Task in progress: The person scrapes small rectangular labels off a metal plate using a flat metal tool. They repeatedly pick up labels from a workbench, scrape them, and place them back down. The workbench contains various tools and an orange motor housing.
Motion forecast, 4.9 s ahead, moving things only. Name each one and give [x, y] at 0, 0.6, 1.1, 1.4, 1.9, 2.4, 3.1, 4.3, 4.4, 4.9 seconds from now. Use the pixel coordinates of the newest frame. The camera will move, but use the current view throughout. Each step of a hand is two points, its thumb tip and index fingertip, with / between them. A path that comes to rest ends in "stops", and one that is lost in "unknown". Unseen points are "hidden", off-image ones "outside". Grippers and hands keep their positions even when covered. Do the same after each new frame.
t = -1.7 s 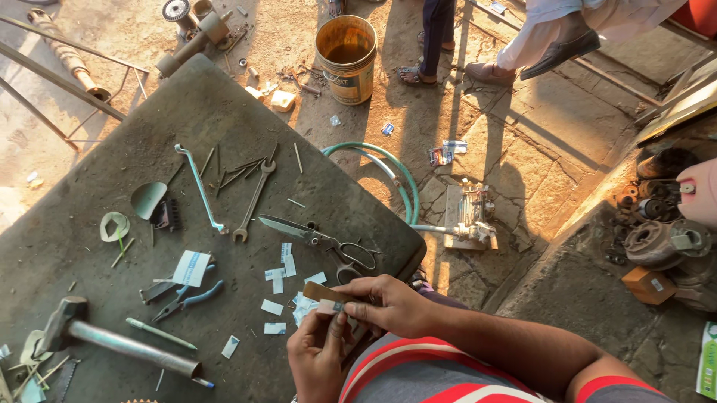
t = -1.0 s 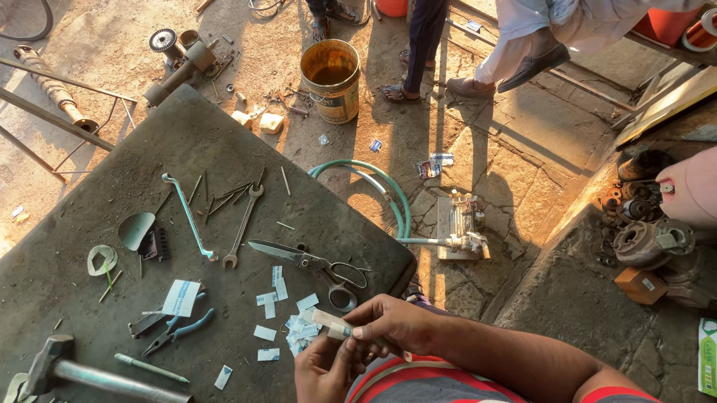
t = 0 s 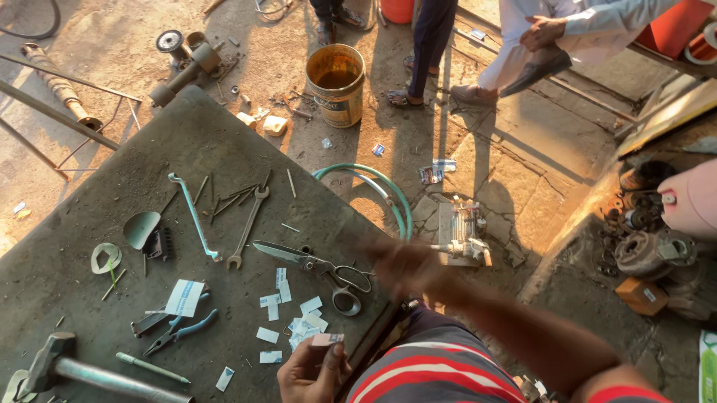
flat metal blade tool: [381, 255] [322, 328] [317, 328] [316, 334] [339, 310] [326, 323] [328, 293] [314, 334] [313, 334] [311, 341]
small white and blue label: [328, 339] [325, 336] [323, 341] [324, 345] [323, 355] [344, 356] [336, 331] [335, 340] stops
left hand: [340, 341]/[338, 338] [337, 344]/[337, 330] [338, 346]/[340, 342] [339, 353]/[342, 347] [337, 360]/[338, 359] [350, 370]/[346, 370] [336, 344]/[336, 329] [334, 341]/[334, 330] [334, 342]/[332, 331] [332, 347]/[332, 336]
right hand: [391, 260]/[369, 247] [342, 340]/[322, 329] [336, 340]/[318, 333] [334, 339]/[319, 343] [337, 308]/[325, 308] [346, 344]/[328, 325] [349, 309]/[329, 294] [344, 332]/[325, 325] [343, 332]/[326, 325] [344, 338]/[327, 328]

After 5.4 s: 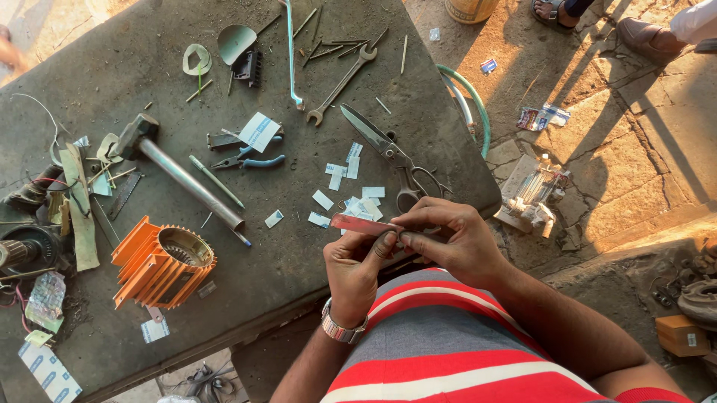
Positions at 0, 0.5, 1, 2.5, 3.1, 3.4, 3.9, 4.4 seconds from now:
flat metal blade tool: [373, 227] [373, 228] [372, 228] [379, 227] [376, 211] [379, 209] [479, 175] [456, 217]
left hand: [393, 239]/[393, 228] [391, 240]/[393, 230] [391, 240]/[393, 231] [395, 235]/[393, 231] [370, 219]/[370, 207] [372, 204]/[374, 196] [401, 206]/[400, 214] [421, 226]/[429, 215]
right hand: [410, 240]/[394, 222] [407, 240]/[394, 224] [405, 239]/[393, 225] [405, 235]/[400, 224] [400, 247]/[398, 210] [407, 238]/[401, 209] [472, 218]/[464, 211] [456, 258]/[452, 246]

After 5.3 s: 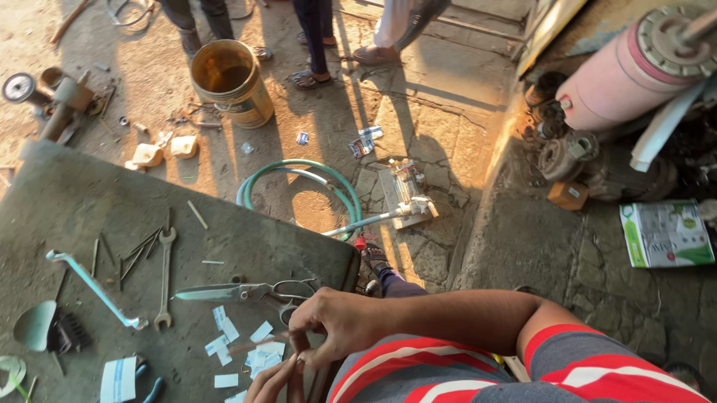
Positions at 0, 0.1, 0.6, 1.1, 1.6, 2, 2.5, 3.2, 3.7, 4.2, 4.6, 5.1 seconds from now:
flat metal blade tool: [267, 340] [262, 348] [269, 372] [264, 356] [279, 339] [274, 356] [251, 335] hidden hidden [252, 392] [244, 300] outside
small white and blue label: hidden hidden hidden hidden hidden [273, 359] hidden hidden hidden [268, 388] outside outside
left hand: [302, 362]/[295, 354] [303, 364]/[296, 354] [297, 366]/[292, 359] [294, 372]/[292, 367] [290, 359]/[281, 348] [272, 362]/[269, 354] [275, 354]/[269, 346] [285, 327]/[283, 318] [278, 360]/[273, 351] [276, 393]/[268, 389] outside [275, 399]/[269, 391]
right hand: [308, 361]/[303, 354] [306, 364]/[304, 355] [302, 370]/[304, 358] [298, 377]/[295, 370] [293, 343]/[289, 336] [288, 352]/[281, 344] [284, 353]/[267, 348] [269, 354]/[259, 346] [253, 392]/[223, 380] [278, 388]/[249, 388] [268, 333]/[253, 323] outside

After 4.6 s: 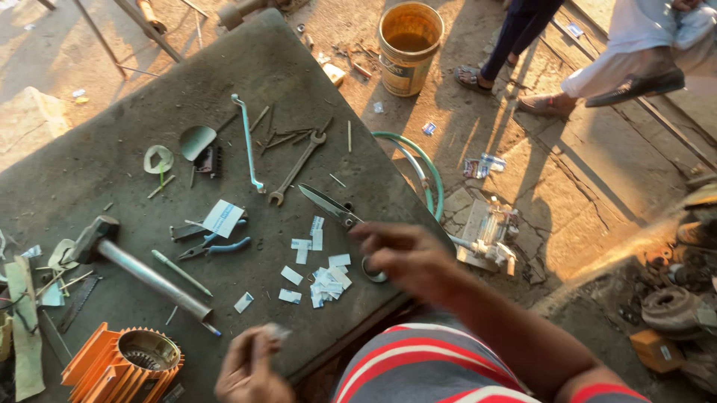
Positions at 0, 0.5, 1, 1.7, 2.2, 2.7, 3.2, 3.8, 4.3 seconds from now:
flat metal blade tool: [367, 233] [325, 310] [329, 306] [334, 309] [336, 291] [338, 315] [375, 237] [339, 311] [369, 232]
small white and blue label: [277, 332] [309, 325] [344, 317] [339, 322] [333, 311] [339, 322] [328, 334] [343, 317] [334, 315]
left hand: [270, 331]/[269, 326] [334, 324]/[332, 314] [341, 319]/[341, 311] [347, 323]/[323, 302] [345, 318]/[347, 315] [353, 330]/[354, 327] [341, 336]/[343, 334] [354, 326]/[354, 327] [342, 316]/[347, 316]
right hand: [370, 271]/[360, 254] [337, 327]/[311, 299] [342, 316]/[317, 297] [352, 321]/[325, 293] [347, 312]/[325, 283] [354, 323]/[329, 309] [365, 268]/[355, 249] [350, 320]/[326, 309] [372, 268]/[356, 252]

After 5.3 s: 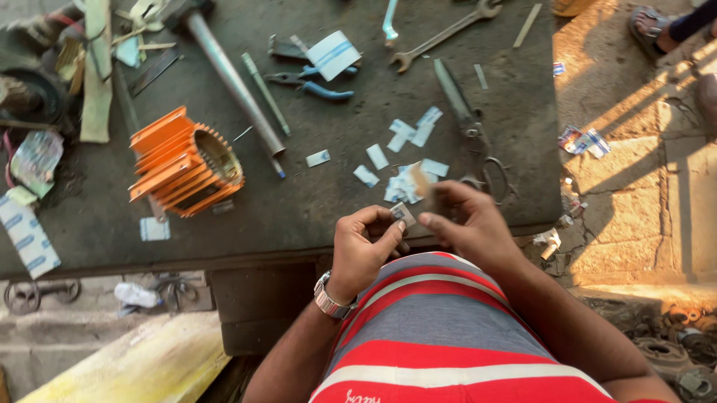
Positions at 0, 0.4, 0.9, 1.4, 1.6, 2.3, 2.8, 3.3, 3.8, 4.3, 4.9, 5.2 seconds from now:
flat metal blade tool: [427, 190] [442, 183] [439, 209] [414, 226] [404, 221] [362, 215] [359, 218] [361, 218] [360, 215] [364, 214] stops
small white and blue label: [403, 215] [306, 164] stops
small white and blue label: [366, 176] [366, 176] [363, 185] [404, 216] [404, 218] [378, 224] [376, 227] [380, 230] [378, 227] [380, 225] stops
left hand: [404, 218]/[405, 218] [303, 154]/[297, 163] [367, 182]/[371, 168] [416, 218]/[415, 211] [409, 238]/[413, 222] [375, 234]/[384, 227] [371, 235]/[379, 228] [372, 234]/[379, 229] [372, 231]/[378, 226] [375, 228]/[380, 223] stops
right hand: [423, 217]/[418, 193] [430, 206]/[429, 186] [425, 222]/[428, 200] [438, 242]/[434, 205] [430, 241]/[425, 212] [385, 243]/[384, 228] [381, 245]/[381, 229] [385, 245]/[386, 226] [383, 240]/[380, 224] [386, 236]/[384, 218] stops

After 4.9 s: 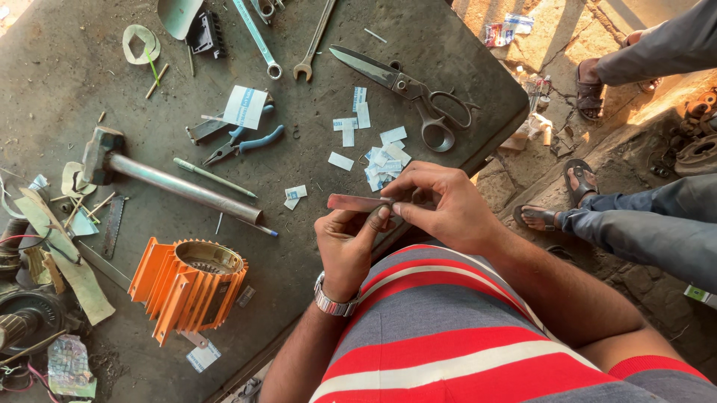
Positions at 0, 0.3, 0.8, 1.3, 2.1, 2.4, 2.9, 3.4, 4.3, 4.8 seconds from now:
flat metal blade tool: [365, 204] [369, 202] [366, 199] [377, 202] [381, 181] [377, 199] [355, 210] [352, 207] stops
small white and blue label: [388, 206] [390, 205] [384, 205] [381, 213] [376, 226] [383, 228] [379, 221] [377, 213] stops
left hand: [384, 210]/[386, 204] [388, 209]/[387, 202] [385, 201]/[386, 200] [389, 212]/[388, 203] [371, 221]/[372, 213] [377, 222]/[380, 218] [375, 227]/[379, 214] [373, 219]/[376, 207] stops
right hand: [397, 210]/[385, 197] [400, 207]/[389, 195] [398, 212]/[383, 195] [411, 216]/[401, 206] [382, 218]/[382, 209] [388, 225]/[384, 213] [389, 218]/[383, 206] stops

